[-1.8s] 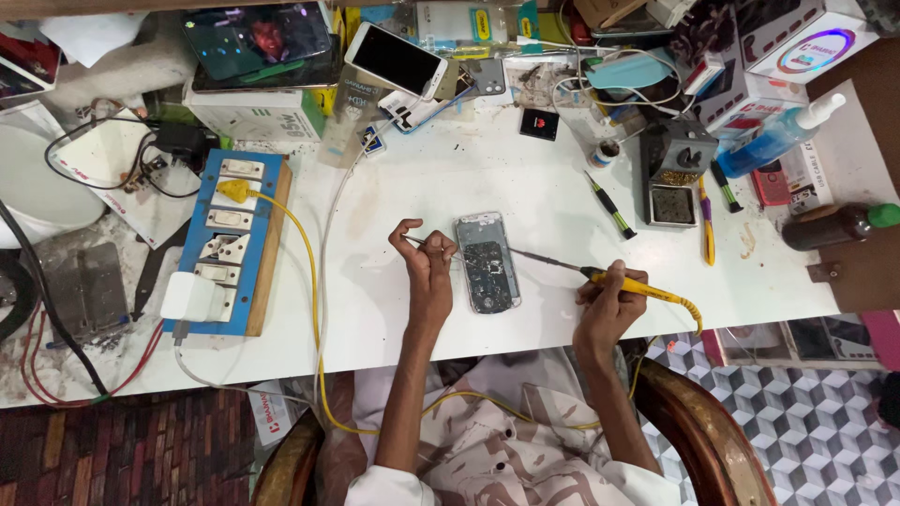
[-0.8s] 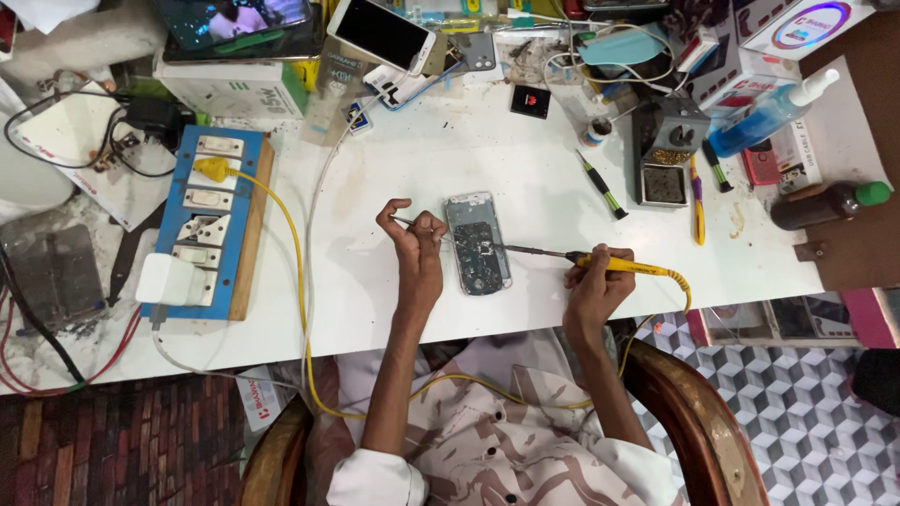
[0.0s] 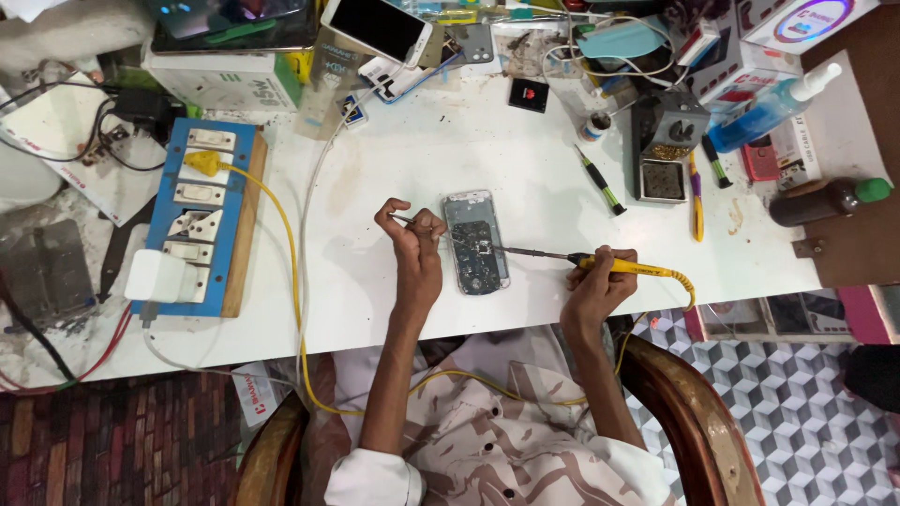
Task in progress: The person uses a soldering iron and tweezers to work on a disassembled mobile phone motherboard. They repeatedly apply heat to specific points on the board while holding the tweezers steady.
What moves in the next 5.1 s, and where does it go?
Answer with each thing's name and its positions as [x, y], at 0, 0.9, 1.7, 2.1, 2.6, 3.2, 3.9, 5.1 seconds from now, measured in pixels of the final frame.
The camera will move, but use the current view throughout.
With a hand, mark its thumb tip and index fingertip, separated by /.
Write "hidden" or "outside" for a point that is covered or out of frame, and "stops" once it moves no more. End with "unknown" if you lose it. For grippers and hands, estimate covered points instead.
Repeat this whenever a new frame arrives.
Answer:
yellow soldering iron: [592, 261] [588, 260] [588, 257] [588, 260] [582, 260] [572, 261] [569, 263] [567, 279]
right hand: [606, 246]/[604, 260] [603, 244]/[602, 259] [604, 240]/[601, 255] [604, 244]/[601, 259] [599, 242]/[597, 256] [589, 245]/[585, 257] [583, 249]/[586, 260] [582, 266]/[581, 278]

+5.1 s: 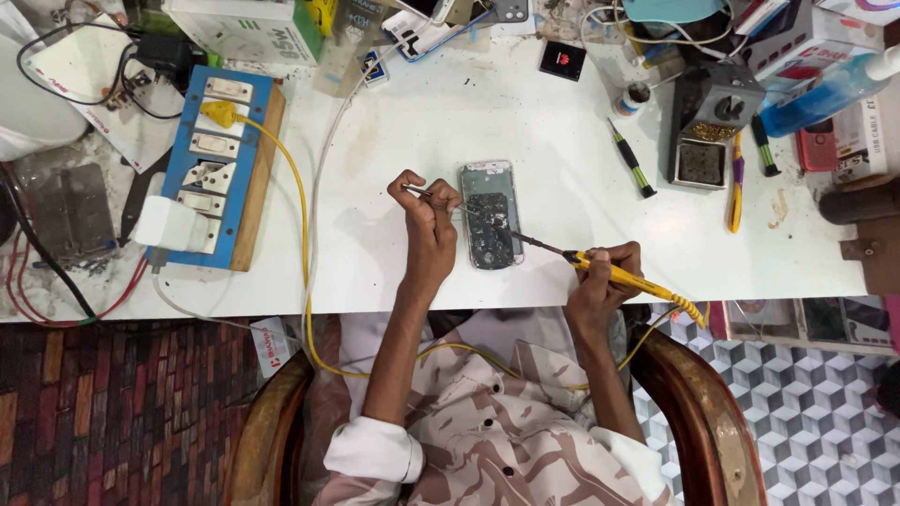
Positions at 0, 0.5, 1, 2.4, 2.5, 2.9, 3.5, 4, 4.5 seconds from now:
yellow soldering iron: [586, 263] [592, 269] [600, 265] [791, 213] [791, 198] [791, 171] [781, 129] [731, 46] [729, 47]
right hand: [604, 250]/[602, 262] [609, 258]/[609, 268] [620, 246]/[613, 262] [840, 210]/[807, 225] [836, 186]/[807, 206] [805, 136]/[789, 159] [828, 98]/[797, 120] [719, 13]/[715, 43] [719, 4]/[727, 27]

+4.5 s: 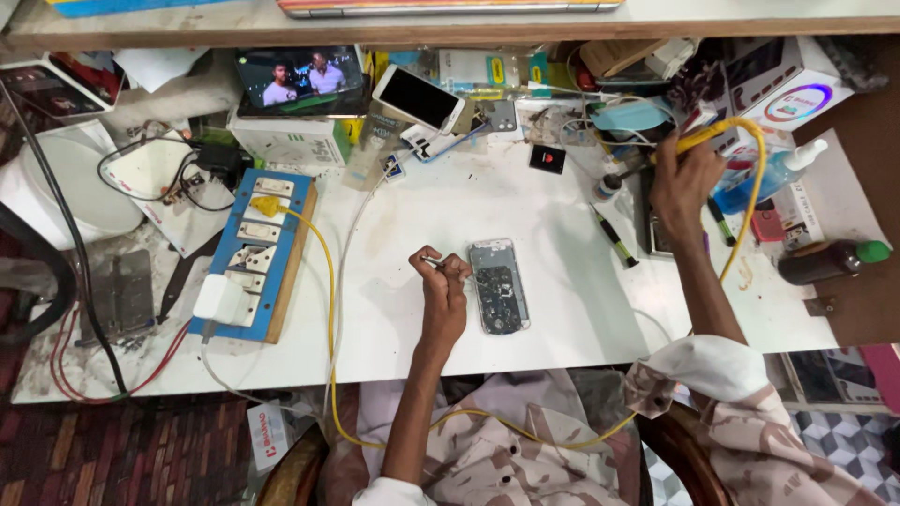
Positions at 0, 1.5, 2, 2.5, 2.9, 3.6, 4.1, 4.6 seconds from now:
yellow soldering iron: [678, 146] [603, 302] [602, 306] [602, 307] [605, 301] stops
right hand: [664, 117]/[673, 132] [619, 285]/[612, 299] [617, 290]/[610, 306] [618, 290]/[611, 307] [619, 286]/[612, 303] [622, 279]/[612, 295] stops

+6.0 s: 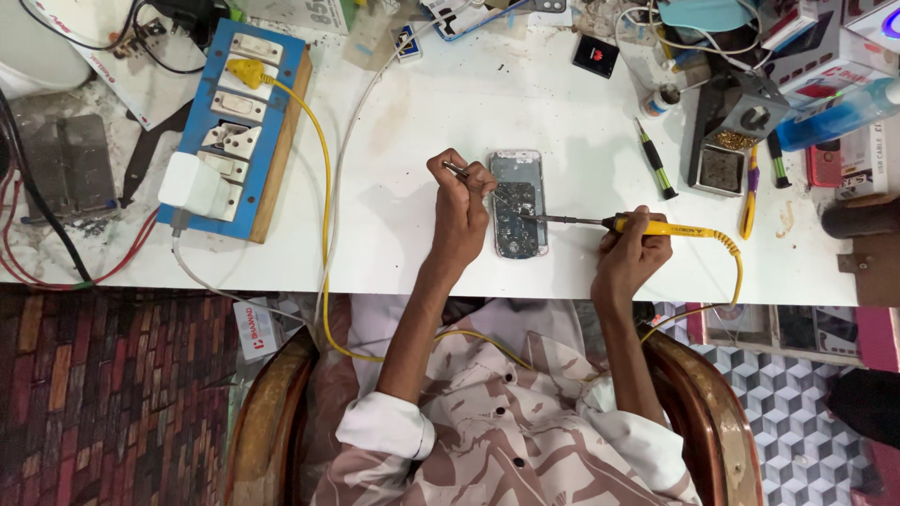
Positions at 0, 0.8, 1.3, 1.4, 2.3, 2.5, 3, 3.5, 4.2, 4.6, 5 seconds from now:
yellow soldering iron: [623, 225] [618, 229] [621, 230] [624, 234] [614, 250] [614, 250] [614, 248] [612, 247] [600, 242] stops
left hand: [470, 180]/[465, 168] [466, 177]/[458, 170] [460, 183]/[455, 170] [459, 188]/[455, 169] [460, 178]/[453, 170] [459, 184]/[454, 171] [465, 171]/[454, 170] [465, 168]/[455, 167] [461, 165]/[451, 162] [460, 174]/[446, 138] [462, 160]/[451, 141]
right hand: [646, 204]/[626, 226] [640, 212]/[621, 229] [644, 210]/[630, 229] [646, 215]/[629, 237] [639, 231]/[620, 251] [639, 232]/[620, 250] [638, 227]/[622, 244] [635, 228]/[620, 245] [621, 222]/[606, 241] [618, 219]/[604, 239] [620, 220]/[607, 233]

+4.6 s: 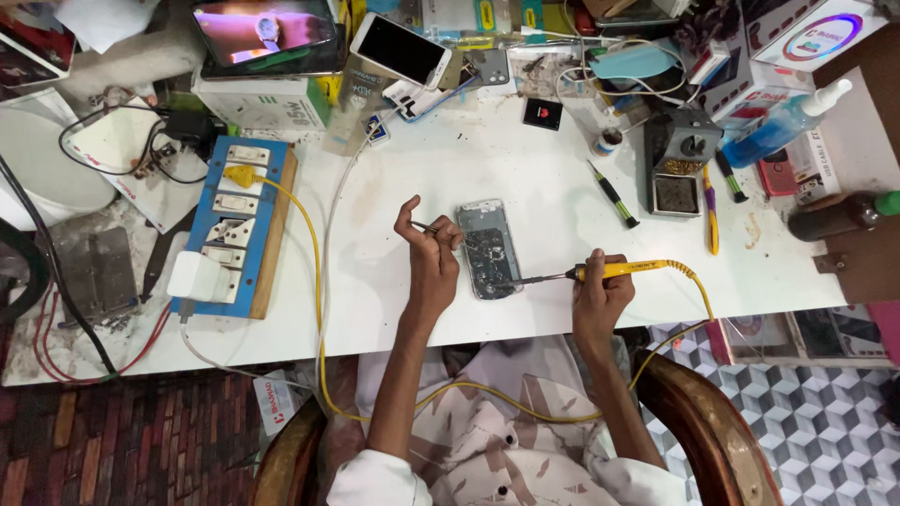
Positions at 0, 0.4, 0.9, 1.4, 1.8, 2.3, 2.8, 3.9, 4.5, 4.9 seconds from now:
yellow soldering iron: [584, 273] [587, 272] [584, 270] [582, 272] [593, 279] [597, 277] stops
left hand: [444, 229]/[425, 200] [442, 218]/[431, 202] [440, 218]/[430, 210] [437, 220]/[427, 214] [436, 223]/[425, 218] [434, 228]/[424, 221] [435, 229]/[425, 223] stops
right hand: [599, 251]/[590, 271] [600, 251]/[591, 265] [598, 249]/[588, 264] [595, 250]/[588, 266] [609, 259]/[598, 269] [616, 263]/[603, 273] [615, 266]/[605, 277] [615, 274]/[607, 286] [612, 271]/[606, 285] [616, 267]/[609, 285]

